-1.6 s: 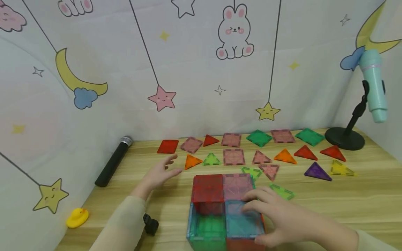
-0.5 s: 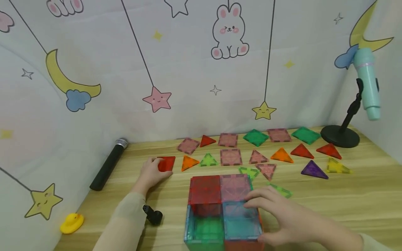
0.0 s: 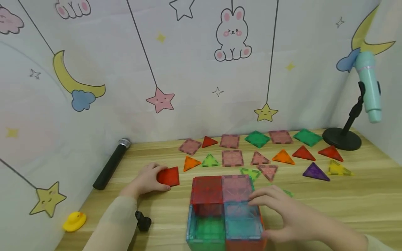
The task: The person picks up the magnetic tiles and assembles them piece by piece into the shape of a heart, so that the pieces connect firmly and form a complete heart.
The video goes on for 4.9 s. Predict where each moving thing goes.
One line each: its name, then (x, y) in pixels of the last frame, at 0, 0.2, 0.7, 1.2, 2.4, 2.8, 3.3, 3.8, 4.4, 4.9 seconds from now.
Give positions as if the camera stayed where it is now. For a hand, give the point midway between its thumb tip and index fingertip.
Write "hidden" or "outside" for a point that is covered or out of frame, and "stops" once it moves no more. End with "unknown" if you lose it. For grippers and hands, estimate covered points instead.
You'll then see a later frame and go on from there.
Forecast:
red square tile: (168, 176) (170, 182) (175, 190) (195, 205) (202, 222) (184, 219) (163, 210) (155, 207) stops
multicolored square tile box: (224, 211) (224, 211) (224, 211) (224, 211) (220, 212) (202, 211) (180, 205) (174, 203) stops
light green triangle tile: (287, 193) (287, 193) (287, 193) (287, 193) (287, 193) (287, 193) (287, 193) (287, 193) (281, 195) (266, 188)
light green triangle tile: (251, 173) (251, 173) (251, 173) (251, 173) (251, 173) (251, 173) (251, 173) (251, 173) (251, 173) (247, 181)
left hand: (167, 175) (167, 182) (174, 186) (196, 202) (194, 191) (177, 189) (159, 183) (169, 175) (246, 186) (257, 198)
right hand: (250, 216) (249, 215) (249, 212) (247, 209) (242, 198) (223, 197) (200, 189) (225, 188) (267, 196) (257, 188)

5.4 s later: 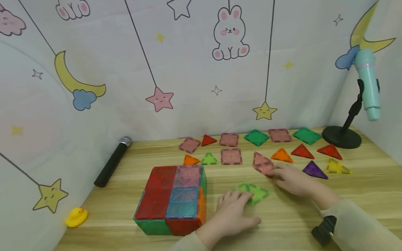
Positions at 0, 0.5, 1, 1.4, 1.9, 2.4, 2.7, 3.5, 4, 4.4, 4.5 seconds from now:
light green triangle tile: (258, 195) (260, 198) (259, 199) (258, 202) (256, 206) (259, 211) (256, 210) (246, 196) stops
light green triangle tile: (246, 189) (249, 192) (248, 193) (247, 192) (248, 195) (250, 215) (250, 216) (241, 220) stops
pink triangle tile: (267, 169) (267, 177) (264, 183) (263, 192) (267, 200) (264, 200) (258, 199) (246, 185) stops
orange triangle tile: (282, 155) (282, 155) (282, 155) (282, 155) (282, 155) (282, 155) (282, 155) (282, 155) (273, 158) stops
left hand: (253, 204) (252, 204) (251, 207) (247, 206) (250, 204) (254, 209) (250, 207) (243, 188) stops
right hand: (263, 175) (258, 166) (257, 173) (256, 193) (259, 200) (258, 203) (256, 199) (244, 178) (269, 160) unknown

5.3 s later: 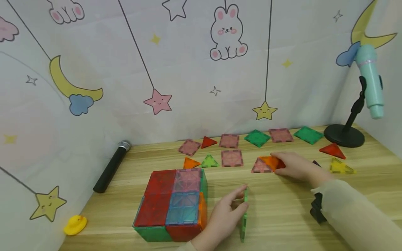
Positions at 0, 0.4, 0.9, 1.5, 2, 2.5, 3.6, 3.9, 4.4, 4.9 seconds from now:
light green triangle tile: (243, 226) (246, 226) (247, 227) (247, 227) (248, 228) (250, 231) (250, 231) (250, 231) (250, 231) (247, 227)
pink triangle tile: (260, 167) (258, 176) (263, 185) (270, 190) stops
orange triangle tile: (271, 162) (272, 173) (277, 188) (277, 198) (278, 199) stops
red triangle tile: (294, 175) (290, 190) (293, 209) (286, 224) (285, 226) stops
pink square tile: (232, 158) (232, 158) (232, 158) (232, 158) (232, 158) (232, 158) (232, 158) (232, 158) (254, 161) (256, 164)
right hand: (267, 162) (265, 176) (267, 181) (263, 187) (262, 187) (263, 189) (242, 165) (242, 165) (257, 164) (254, 165)

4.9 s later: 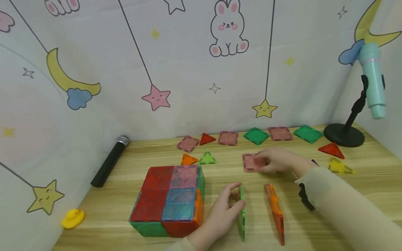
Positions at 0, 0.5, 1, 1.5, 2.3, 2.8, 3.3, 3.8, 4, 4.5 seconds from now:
pink square tile: (254, 162) (251, 174) (254, 179) (258, 182) (258, 184) (258, 184) (258, 184) (258, 184) (258, 184) hidden
pink square tile: (280, 134) (280, 134) (280, 134) (280, 134) (280, 134) (279, 133) (273, 162) (275, 163) (272, 163) (259, 200)
right hand: (252, 163) (249, 171) (250, 176) (260, 180) (269, 153) (273, 145) (269, 168) (271, 164) (268, 165) (254, 199)

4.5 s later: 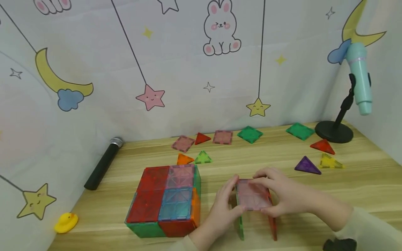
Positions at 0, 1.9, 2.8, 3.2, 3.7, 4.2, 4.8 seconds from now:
light green triangle tile: (239, 200) (238, 204) (239, 207) hidden hidden hidden (249, 209)
light green triangle tile: (241, 227) (240, 232) (241, 230) (241, 230) (243, 235) (246, 231) (263, 221)
red triangle tile: (273, 227) (273, 227) (273, 227) (273, 227) (279, 237) hidden hidden
green square tile: (250, 135) hidden (262, 175) (256, 204) (264, 222) (264, 225) (272, 208)
left hand: (238, 187) (242, 193) (236, 183) (235, 186) (245, 209) (246, 211) (237, 191)

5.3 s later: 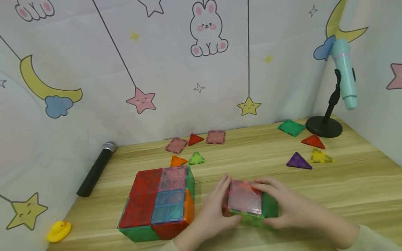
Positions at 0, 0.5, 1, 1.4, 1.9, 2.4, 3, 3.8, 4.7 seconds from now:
light green triangle tile: (248, 218) (251, 225) (252, 226) (251, 212) (244, 190) (244, 185) (244, 184) (244, 183) (216, 188)
light green triangle tile: (259, 222) (262, 228) (262, 229) (268, 222) (260, 206) (258, 201) (258, 199) (254, 201) (214, 204)
pink triangle tile: hidden hidden hidden (234, 208) (230, 195) (228, 188) (229, 187) (228, 181) (209, 173)
red triangle tile: hidden hidden hidden hidden hidden (259, 213) (259, 212) (253, 221) hidden
pink square tile: (225, 202) (228, 211) (228, 211) (225, 202) hidden hidden hidden hidden hidden
pink square tile: (245, 197) (248, 208) (248, 209) (247, 194) (247, 181) hidden hidden hidden hidden
green square tile: (269, 206) (273, 211) (274, 213) (272, 202) (271, 205) (269, 200) (270, 199) (263, 209) (220, 217)
left hand: (234, 195) (240, 205) (240, 205) (235, 195) (231, 193) (229, 189) (229, 187) (224, 181) (182, 202)
right hand: (251, 201) (251, 208) (250, 211) (248, 194) (248, 178) (250, 181) (252, 181) (250, 183) (220, 186)

